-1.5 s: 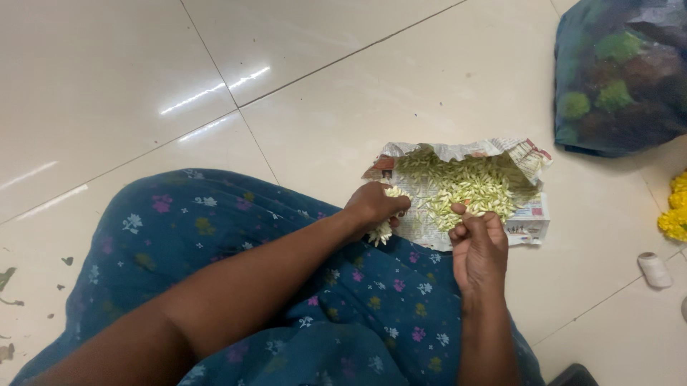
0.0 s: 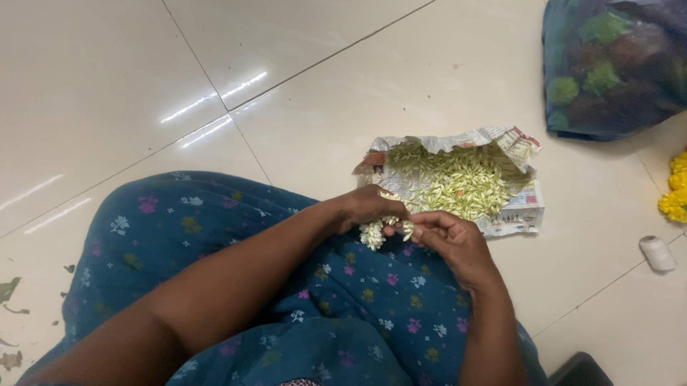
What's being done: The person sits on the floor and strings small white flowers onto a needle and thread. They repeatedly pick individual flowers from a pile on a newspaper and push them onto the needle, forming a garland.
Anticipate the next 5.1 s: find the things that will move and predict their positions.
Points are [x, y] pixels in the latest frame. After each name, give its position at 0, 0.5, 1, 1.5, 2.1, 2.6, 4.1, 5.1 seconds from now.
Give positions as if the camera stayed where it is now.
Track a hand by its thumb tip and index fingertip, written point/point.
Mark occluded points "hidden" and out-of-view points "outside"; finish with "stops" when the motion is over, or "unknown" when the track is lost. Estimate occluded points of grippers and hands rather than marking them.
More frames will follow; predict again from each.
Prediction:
white jasmine garland on needle and thread: [377, 226] [366, 219] [364, 217] [366, 219] [369, 218] stops
left hand: [407, 213]/[402, 225] [386, 198]/[380, 208] [382, 195]/[374, 207] [385, 196]/[376, 210] [388, 194]/[377, 208] [389, 195]/[379, 209] [390, 192]/[381, 205] [401, 201]/[395, 212]
right hand: [420, 233]/[413, 220] [403, 205]/[400, 200] [426, 193]/[422, 191] [406, 204]/[409, 205] [398, 196]/[398, 193] [412, 185]/[415, 187] [402, 205]/[408, 205] [419, 222]/[411, 217]

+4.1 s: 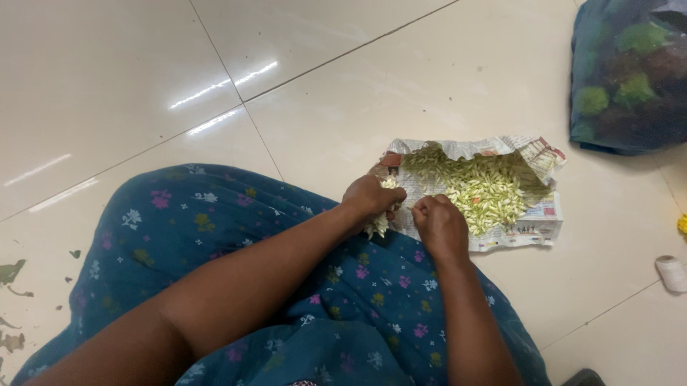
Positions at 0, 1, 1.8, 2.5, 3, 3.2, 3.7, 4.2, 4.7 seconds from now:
white jasmine garland on needle and thread: [380, 219] [384, 225] [383, 233] [390, 226] [387, 220] [373, 215] [411, 196] [417, 231] [419, 233]
left hand: [402, 197]/[392, 210] [415, 208]/[408, 219] [411, 230]/[409, 233] [424, 223]/[416, 229] [426, 208]/[418, 209] [407, 202]/[389, 172] [430, 205]/[417, 212] [473, 220]/[460, 231] [469, 230]/[465, 237]
right hand: [414, 211]/[419, 211] [433, 231]/[424, 225] [421, 237]/[428, 230] [427, 227]/[448, 210] [429, 223]/[400, 227] [437, 238]/[422, 240] [454, 236]/[442, 228] [446, 241]/[437, 240] [456, 221]/[446, 202]

